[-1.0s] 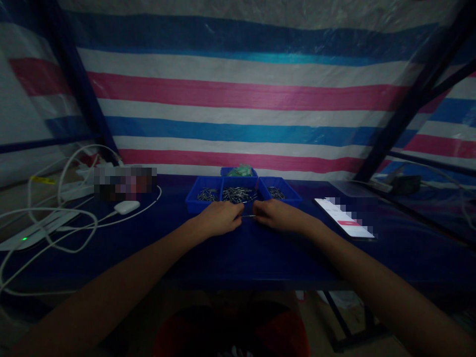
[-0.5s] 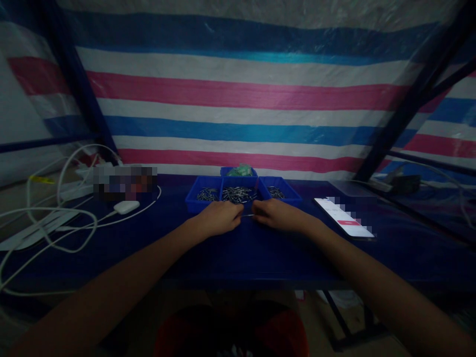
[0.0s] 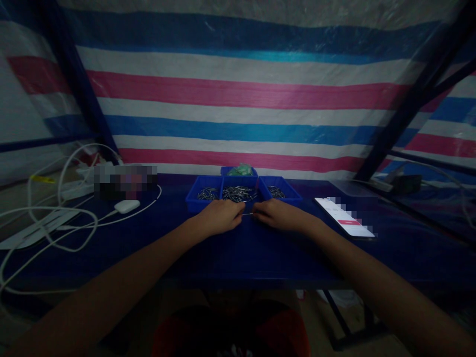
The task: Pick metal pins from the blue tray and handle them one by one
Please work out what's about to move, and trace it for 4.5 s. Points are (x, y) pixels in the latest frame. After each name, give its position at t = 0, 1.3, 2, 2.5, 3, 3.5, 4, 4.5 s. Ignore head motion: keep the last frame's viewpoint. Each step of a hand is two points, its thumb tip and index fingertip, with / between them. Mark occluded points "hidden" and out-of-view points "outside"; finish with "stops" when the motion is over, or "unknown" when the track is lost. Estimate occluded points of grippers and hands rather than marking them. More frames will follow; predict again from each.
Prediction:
left hand: (240, 217)/(239, 215) (240, 215)/(239, 215) (239, 216)/(239, 213) (239, 217)/(239, 214) (240, 216)/(239, 213) (241, 214)/(239, 213) (242, 211)/(241, 210) (248, 213)/(249, 213)

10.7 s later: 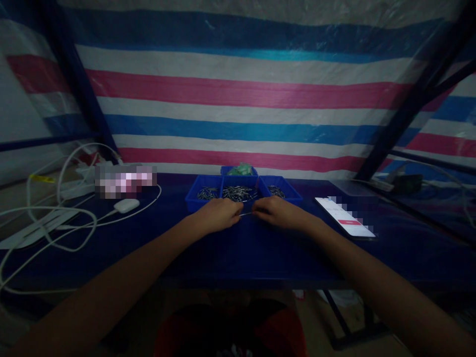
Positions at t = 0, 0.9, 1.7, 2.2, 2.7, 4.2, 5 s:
left hand: (240, 217)/(237, 216) (244, 216)/(237, 219) (248, 211)/(252, 211) (248, 214)/(247, 213) (247, 216)/(242, 215) (242, 215)/(241, 216) (240, 216)/(240, 217)

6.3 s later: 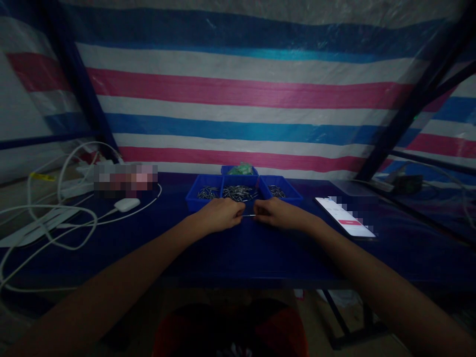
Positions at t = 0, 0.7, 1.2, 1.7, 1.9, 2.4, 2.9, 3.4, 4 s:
left hand: (240, 218)/(238, 218) (241, 218)/(240, 218) (246, 212)/(245, 213) (248, 214)/(251, 214) (248, 217)/(251, 216) (245, 217)/(243, 216) (246, 217)/(244, 217) (244, 215)/(242, 216) (243, 215)/(240, 216)

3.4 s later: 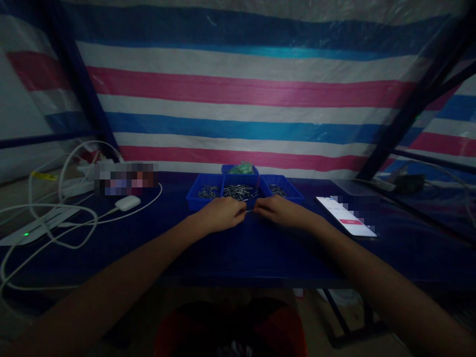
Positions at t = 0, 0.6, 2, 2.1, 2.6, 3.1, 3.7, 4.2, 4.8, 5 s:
thin metal pin: (249, 210) (249, 210) (248, 211) (248, 210) (282, 180) hidden hidden hidden hidden hidden
thin metal pin: hidden hidden hidden hidden hidden hidden (244, 202) (245, 209) (246, 213) (246, 213)
right hand: (256, 212)/(257, 216) (256, 210)/(259, 216) (257, 217)/(255, 222) (257, 216)/(255, 220) (281, 184)/(280, 185) (245, 211)/(239, 201) (252, 207)/(244, 204) (256, 212)/(247, 212) (253, 215)/(249, 215) (253, 216)/(249, 217)

